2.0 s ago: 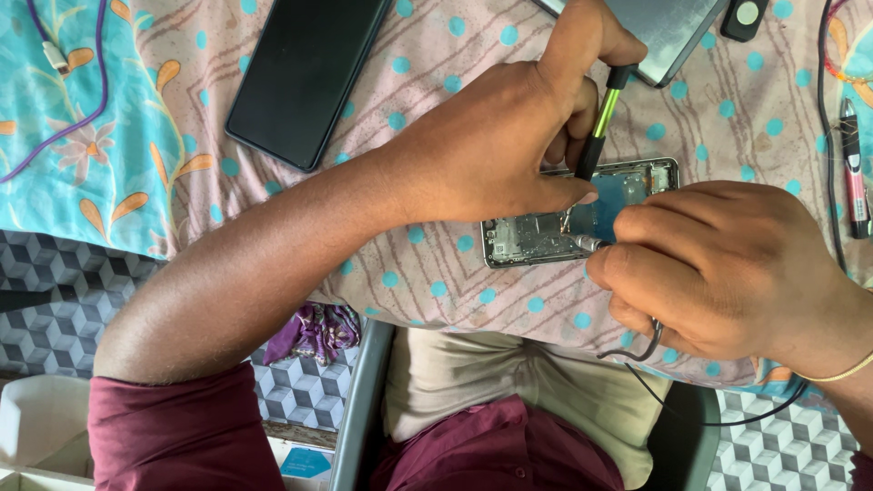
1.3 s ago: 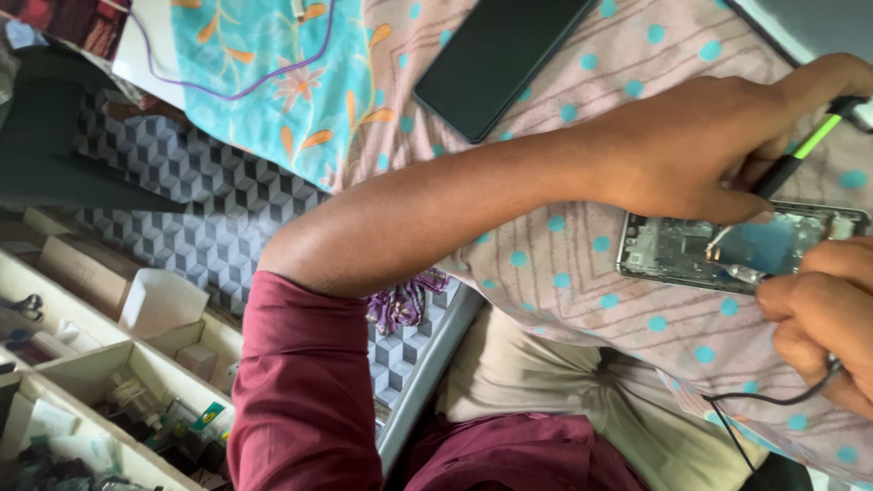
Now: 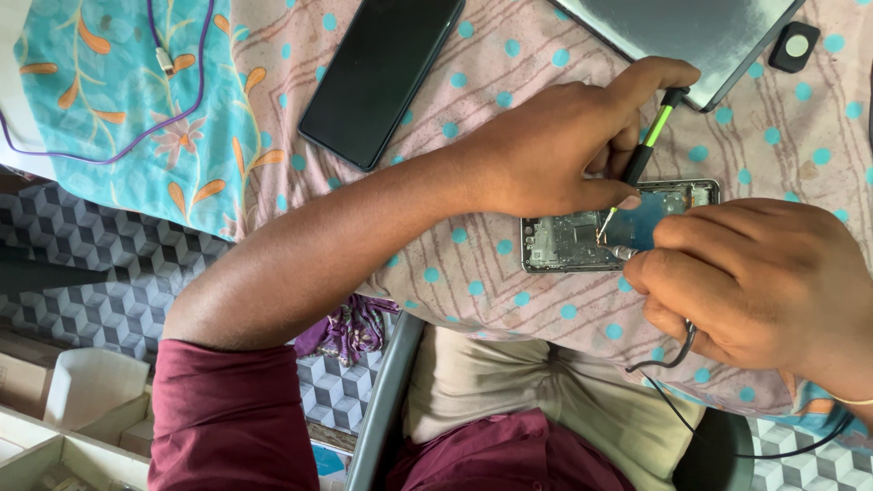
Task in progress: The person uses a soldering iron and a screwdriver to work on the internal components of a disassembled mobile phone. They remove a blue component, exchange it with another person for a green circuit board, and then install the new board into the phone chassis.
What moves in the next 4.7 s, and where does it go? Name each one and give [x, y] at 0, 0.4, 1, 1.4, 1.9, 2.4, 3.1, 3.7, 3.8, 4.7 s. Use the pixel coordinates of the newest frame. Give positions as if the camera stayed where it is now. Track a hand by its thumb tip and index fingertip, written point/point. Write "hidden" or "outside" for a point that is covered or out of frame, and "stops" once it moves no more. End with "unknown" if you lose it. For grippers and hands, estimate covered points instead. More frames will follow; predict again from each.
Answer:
green and black screwdriver: [645, 147] [663, 157] [651, 159] [651, 159] [650, 160] [649, 159] [646, 153] [651, 157] [650, 157] [630, 155]
corded soldering iron: [628, 254] [650, 256] [641, 260] [642, 260] [645, 257] [641, 256] [632, 256] [638, 257] [637, 256] [633, 243]
left hand: [627, 199]/[693, 67] [649, 210]/[713, 74] [632, 211]/[701, 76] [632, 211]/[698, 76] [633, 209]/[697, 76] [629, 211]/[696, 77] [625, 207]/[694, 70] [630, 211]/[698, 79] [628, 209]/[696, 81] [604, 208]/[672, 82]
right hand: [650, 292]/[652, 271] [675, 288]/[676, 268] [674, 283]/[682, 270] [672, 282]/[684, 269] [678, 283]/[685, 267] [674, 286]/[682, 267] [651, 280]/[660, 266] [665, 268]/[674, 266] [663, 268]/[674, 266] [651, 257]/[670, 244]

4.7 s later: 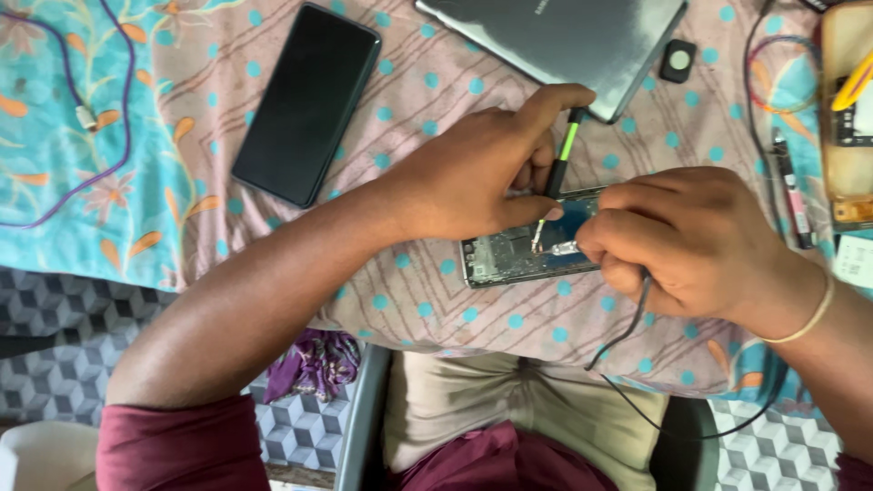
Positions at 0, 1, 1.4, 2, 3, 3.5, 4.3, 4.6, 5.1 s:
corded soldering iron: [572, 247] [566, 256] [591, 246] [586, 248] [582, 253] [572, 257] [597, 235] [587, 242] hidden
left hand: [547, 214]/[587, 92] [562, 214]/[606, 90] [564, 214]/[602, 88] [564, 213]/[605, 88] [564, 213]/[604, 88] [563, 214]/[603, 88] [566, 214]/[608, 81] [564, 210]/[606, 82] [561, 210]/[603, 86]
right hand: [587, 259]/[607, 243] [584, 278]/[605, 256] [604, 265]/[625, 240] [602, 266]/[620, 250] [605, 269]/[615, 252] [594, 280]/[603, 263] [637, 215]/[638, 221] [602, 241]/[618, 236] [566, 300]/[585, 302]

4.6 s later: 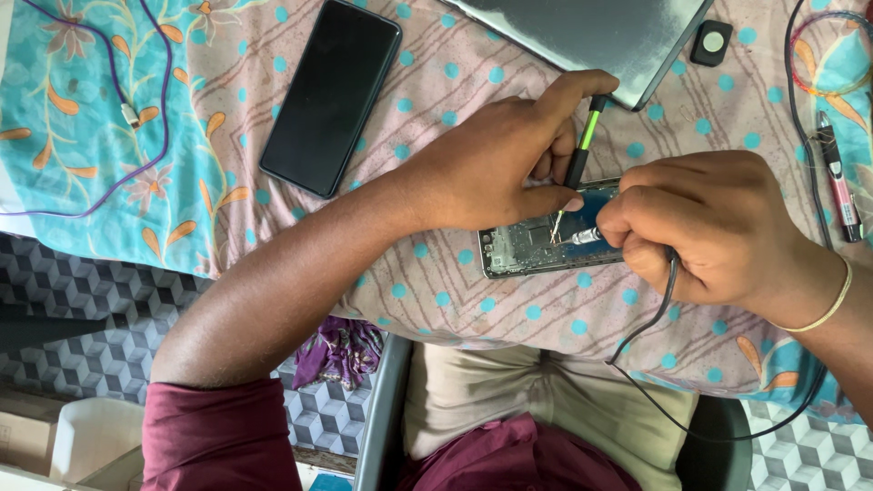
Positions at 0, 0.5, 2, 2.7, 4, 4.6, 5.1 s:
green and black screwdriver: [581, 151] [581, 152] [563, 70] [538, 57] [514, 63] [508, 51] [506, 54]
corded soldering iron: [592, 235] hidden outside outside outside outside hidden
left hand: [570, 204]/[614, 75] [567, 204]/[610, 79] [565, 109]/outside [541, 91]/outside [533, 80]/outside [525, 69]/outside [518, 72]/outside
right hand: [607, 234]/[624, 229] [570, 292]/[589, 295] outside outside outside outside outside

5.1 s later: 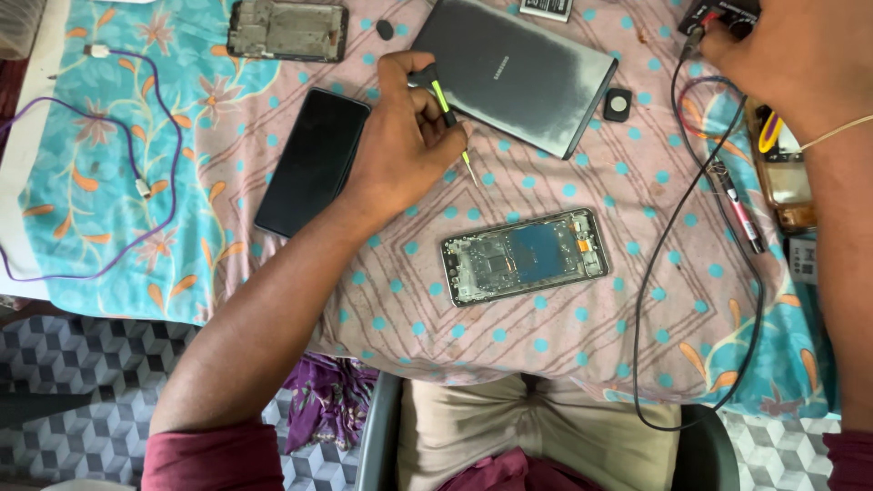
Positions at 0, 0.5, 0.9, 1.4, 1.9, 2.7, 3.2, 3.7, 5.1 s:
blue circuit board: [525, 255] [525, 255] [525, 255] [525, 255] [536, 261] [540, 261] [539, 262] [548, 263] [547, 234]
open phone chassis: [524, 256] [524, 256] [524, 256] [524, 256] [535, 261] [540, 261] [541, 263] [548, 268] [548, 280]
left hand: [461, 130]/[420, 61] [445, 126]/[432, 54] [468, 140]/[441, 55] [463, 128]/[439, 58] [488, 163]/[478, 136] [480, 266]/[508, 211] [491, 261]/[509, 206] [503, 266]/[538, 195] [514, 259]/[562, 190]

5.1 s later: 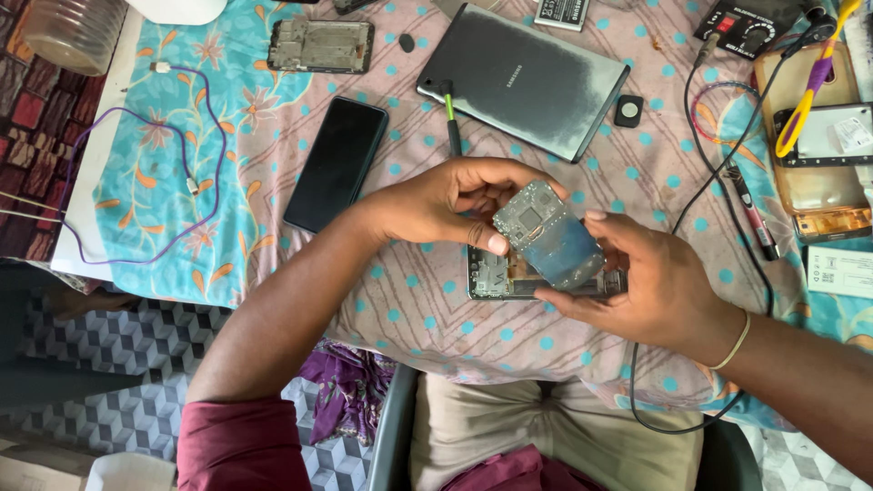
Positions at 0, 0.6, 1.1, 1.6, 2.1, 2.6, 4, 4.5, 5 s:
blue circuit board: [548, 235] [556, 217] [586, 190] [566, 209] [566, 207] [563, 208] [561, 251] [580, 238] [576, 231]
left hand: [508, 255]/[557, 192] [513, 227]/[547, 162] [517, 212]/[530, 145] [531, 224]/[524, 156] [537, 233]/[513, 194] [542, 215]/[525, 197] [540, 243]/[542, 196] [540, 236]/[527, 204] [530, 239]/[528, 228]
right hand: [551, 301]/[593, 211] [557, 291]/[605, 193] [648, 226]/[604, 158] [637, 228]/[575, 185] [624, 233]/[574, 178] [612, 236]/[570, 181] [604, 282]/[536, 228] [636, 235]/[560, 205] [612, 271]/[595, 195]

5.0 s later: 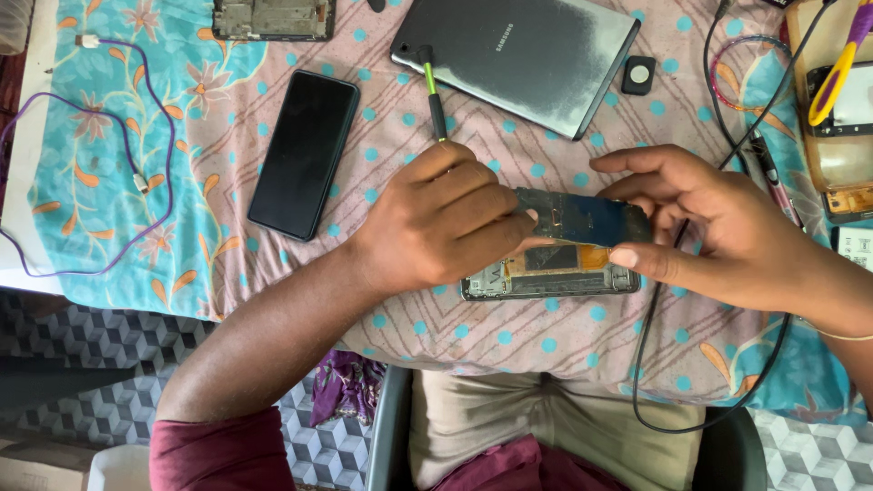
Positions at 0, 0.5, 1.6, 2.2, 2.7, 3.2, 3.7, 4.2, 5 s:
blue circuit board: [580, 218] [580, 218] [582, 215] [591, 208] [591, 210] [592, 211] [583, 200] [583, 201] [571, 207]
left hand: [527, 231]/[523, 219] [523, 235]/[522, 221] [547, 270]/[552, 158] [543, 237]/[570, 197] [543, 238]/[566, 207] [554, 235]/[576, 183] [552, 248]/[551, 138] [550, 251]/[551, 143] [533, 209]/[543, 162]
right hand: [621, 259]/[601, 172] [616, 282]/[623, 174] [604, 258]/[636, 195] [602, 255]/[636, 191] [601, 256]/[636, 191] [599, 258]/[637, 192] [601, 251]/[639, 178] [601, 249]/[638, 176] [592, 252]/[615, 192]

